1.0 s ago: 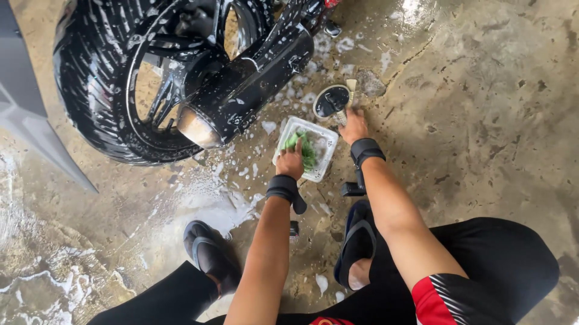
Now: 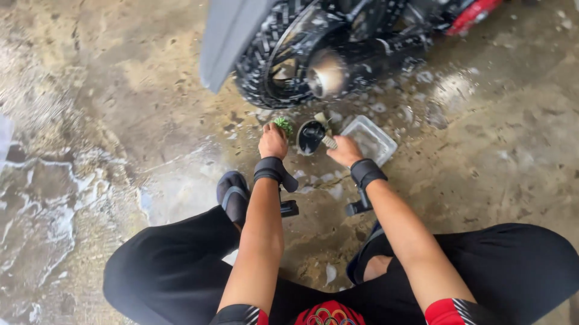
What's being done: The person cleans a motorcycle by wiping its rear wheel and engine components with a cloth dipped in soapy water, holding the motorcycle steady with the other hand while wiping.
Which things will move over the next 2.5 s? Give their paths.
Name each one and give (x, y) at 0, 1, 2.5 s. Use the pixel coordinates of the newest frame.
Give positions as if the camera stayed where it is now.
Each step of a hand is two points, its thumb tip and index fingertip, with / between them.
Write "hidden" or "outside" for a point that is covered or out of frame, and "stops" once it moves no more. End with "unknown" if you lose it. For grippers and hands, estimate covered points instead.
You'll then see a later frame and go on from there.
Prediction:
green cloth: (282, 125) (237, 118) (257, 123)
black round brush with beige handle: (313, 137) (270, 131) (283, 130)
clear plastic tub: (368, 141) (368, 141) (395, 125)
left hand: (282, 128)/(275, 129) (257, 130)/(249, 115) (346, 158)/(343, 144)
right hand: (328, 150)/(332, 145) (283, 137)/(286, 129) (403, 137)/(405, 138)

